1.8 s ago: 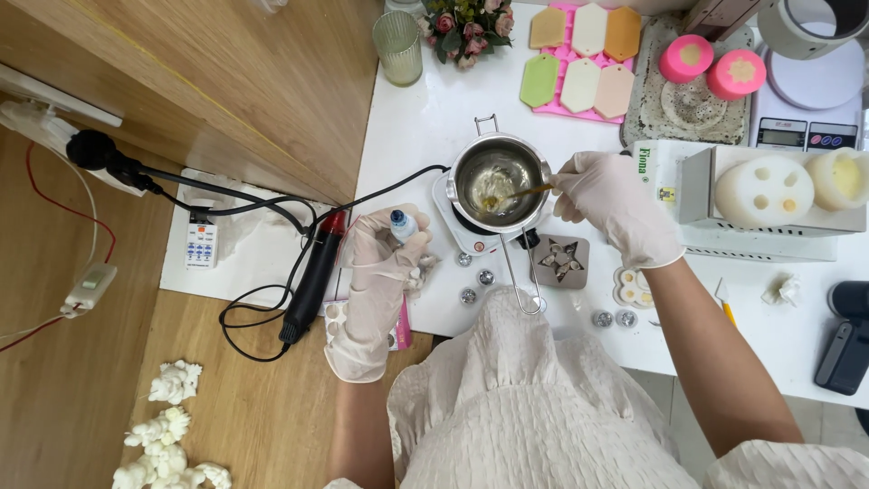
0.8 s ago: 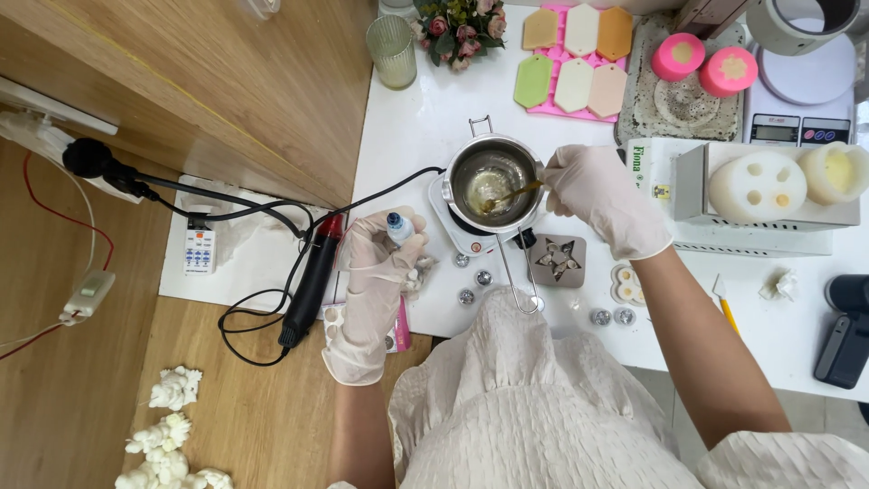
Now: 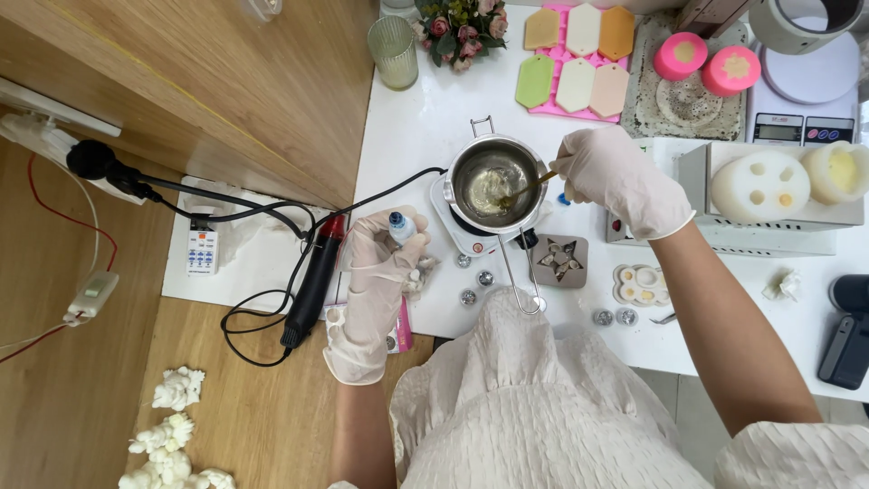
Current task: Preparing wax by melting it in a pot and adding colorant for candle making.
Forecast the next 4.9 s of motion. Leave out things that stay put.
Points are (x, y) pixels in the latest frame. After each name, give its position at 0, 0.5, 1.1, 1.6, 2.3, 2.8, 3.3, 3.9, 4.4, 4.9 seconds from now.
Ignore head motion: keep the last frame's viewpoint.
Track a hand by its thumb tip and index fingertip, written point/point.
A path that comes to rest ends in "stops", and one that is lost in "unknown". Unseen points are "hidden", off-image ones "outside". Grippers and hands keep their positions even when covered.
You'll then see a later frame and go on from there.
gold metal stirring spoon: (531, 187) (520, 170) (525, 180) (526, 165) (524, 186) (534, 169) (534, 168) (525, 162) (529, 159) (519, 160)
right hand: (559, 174)/(562, 177) (544, 164)/(549, 166) (565, 181)/(561, 171) (565, 178)/(561, 165) (547, 178)/(554, 178) (566, 150)/(570, 158) (575, 170)/(563, 155) (552, 159)/(554, 154) (550, 145)/(559, 147) (537, 152)/(547, 151)

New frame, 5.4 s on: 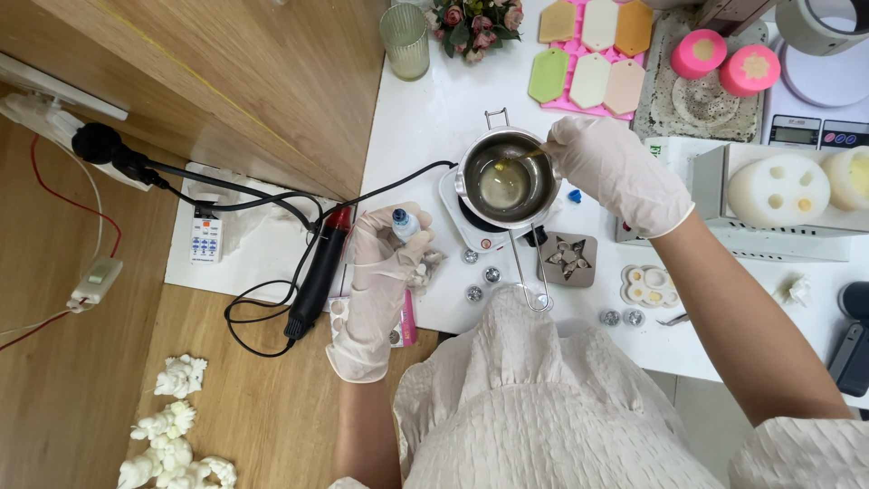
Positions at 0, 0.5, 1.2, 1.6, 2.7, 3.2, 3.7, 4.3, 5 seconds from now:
gold metal stirring spoon: (527, 155) (532, 149) (541, 150) (535, 150) (544, 167) (534, 179) (537, 171) (543, 169) (538, 175)
small blue dye bottle: (405, 224) (405, 225) (412, 197) (414, 197) (405, 186) stops
left hand: (425, 234)/(415, 216) (427, 237)/(414, 216) (426, 202)/(411, 184) (428, 205)/(412, 195) (536, 239)/(548, 263) (542, 232)/(557, 259) (541, 228)/(557, 253) (542, 229)/(560, 254) (552, 228)/(564, 251)
right hand: (548, 152)/(557, 149) (559, 150)/(559, 148) (566, 151)/(563, 151) (562, 148)/(568, 151) (572, 166)/(582, 174) (560, 185)/(559, 195) (561, 176)/(562, 190) (566, 175)/(572, 183) (581, 196)/(559, 190)

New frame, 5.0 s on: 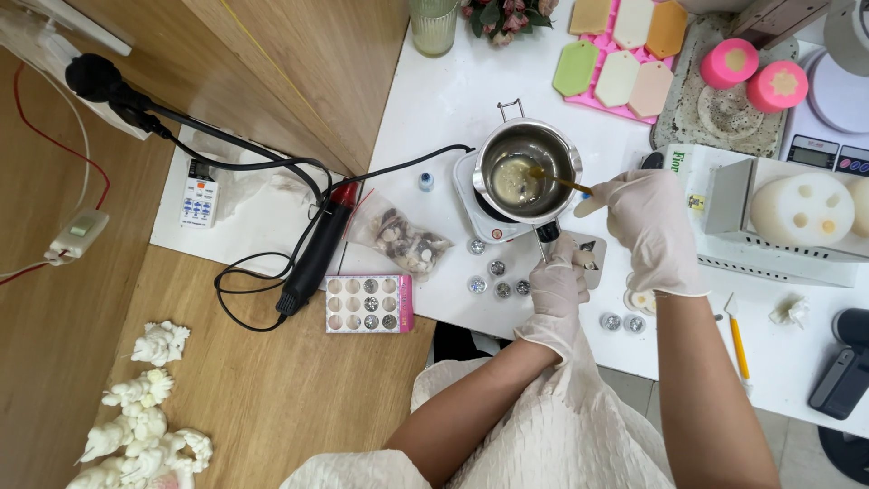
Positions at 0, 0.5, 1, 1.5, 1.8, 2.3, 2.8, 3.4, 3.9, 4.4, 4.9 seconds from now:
gold metal stirring spoon: (566, 182) (557, 182) (557, 177) (556, 173) (560, 176) (552, 169) (545, 181) (559, 160) (565, 155) (566, 183) (555, 187)
left hand: (567, 235)/(578, 260) (562, 236)/(579, 264) (562, 235)/(579, 261) (559, 235)/(576, 262) (561, 236)/(577, 263) (557, 244)/(578, 260) (557, 237)/(567, 264) (556, 237)/(570, 259) (557, 237)/(575, 263) (549, 240)/(563, 268) (548, 241)/(561, 269)
right hand: (609, 209)/(585, 200) (591, 188)/(582, 195) (593, 188)/(585, 188) (595, 191)/(574, 178) (603, 203)/(580, 194) (581, 176)/(589, 187) (582, 179)/(582, 193) (586, 164)/(595, 170) (596, 150)/(607, 162) (600, 178)/(604, 177) (589, 181)/(592, 184)

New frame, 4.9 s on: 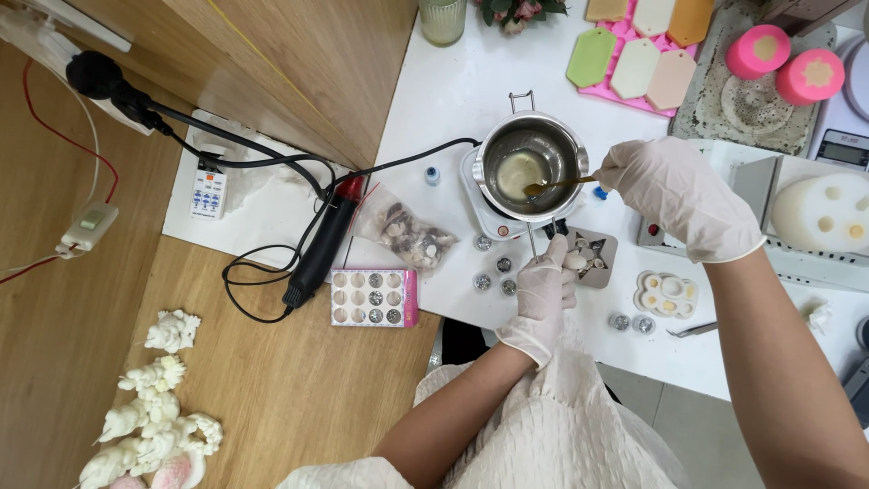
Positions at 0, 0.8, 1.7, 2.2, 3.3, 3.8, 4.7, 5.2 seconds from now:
gold metal stirring spoon: (568, 182) (578, 159) (581, 151) (580, 159) (559, 166) (557, 157) (558, 181) (582, 155)
right hand: (603, 177)/(606, 180) (616, 153)/(617, 155) (620, 146)/(623, 152) (616, 147)/(630, 153) (596, 150)/(604, 159) (598, 156)/(606, 164) (590, 174)/(600, 177) (623, 156)/(620, 160)

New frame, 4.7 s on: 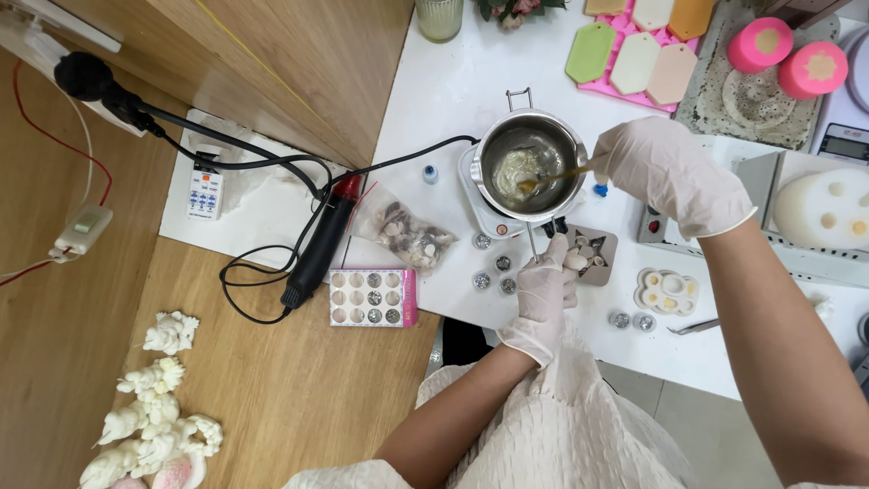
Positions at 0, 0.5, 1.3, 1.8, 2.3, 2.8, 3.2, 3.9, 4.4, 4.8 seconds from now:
gold metal stirring spoon: (559, 177) (584, 150) (553, 189) (608, 203) (650, 231) (652, 247) (633, 261) (633, 275) (625, 286) (626, 297)
steel melting pot with wire handle: (530, 166) (530, 167) (534, 169) (566, 178) (591, 211) (600, 220) (589, 222) (595, 223) (590, 224) (588, 231)
left hand: (561, 237)/(572, 267) (563, 237)/(572, 266) (552, 246)/(562, 279) (553, 279)/(557, 321) (557, 319)/(558, 356) (561, 334)/(573, 344) (549, 336)/(563, 350) (550, 338)/(565, 352) (548, 338)/(555, 371) (545, 347)/(543, 369)
right hand: (591, 169)/(602, 173) (625, 151)/(622, 155) (594, 186)/(593, 196) (670, 206)/(673, 211) (725, 231)/(725, 236) (728, 254)/(721, 264) (715, 255)/(714, 256) (709, 267)/(713, 278) (707, 286)/(709, 293) (713, 298)/(723, 308)

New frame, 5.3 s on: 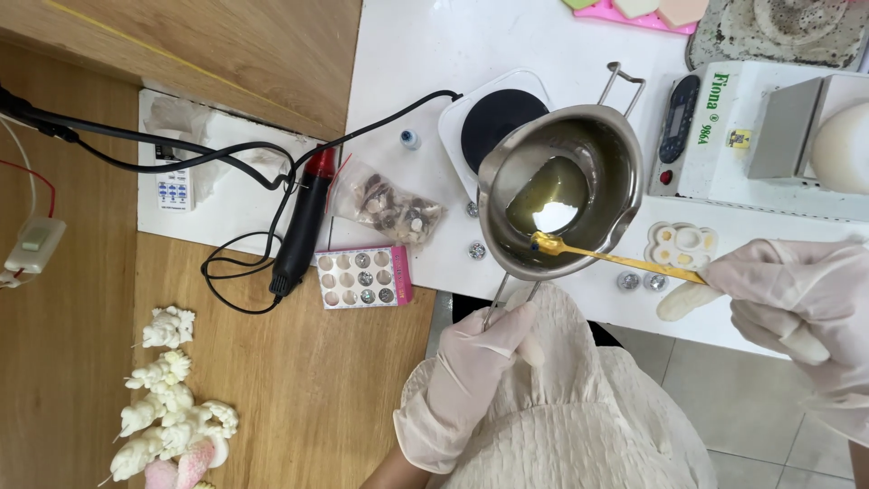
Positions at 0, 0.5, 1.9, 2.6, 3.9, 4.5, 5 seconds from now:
gold metal stirring spoon: (622, 259) (644, 232) (621, 225) (613, 223) (503, 150) (525, 157) (549, 168)
steel melting pot with wire handle: (561, 193) (496, 138) (489, 143) stops
left hand: (524, 315)/(531, 347) (492, 242)/(490, 280) (491, 238)/(489, 274) (490, 237)/(494, 272) (500, 249)/(507, 257) (423, 252)/(445, 245) (412, 153)/(384, 139)
right hand: (718, 274)/(721, 297) (687, 256)/(681, 271) (652, 265)/(654, 264) (649, 247)/(652, 246) (537, 159)/(538, 176) (559, 198)/(561, 175) (584, 206)/(587, 186)

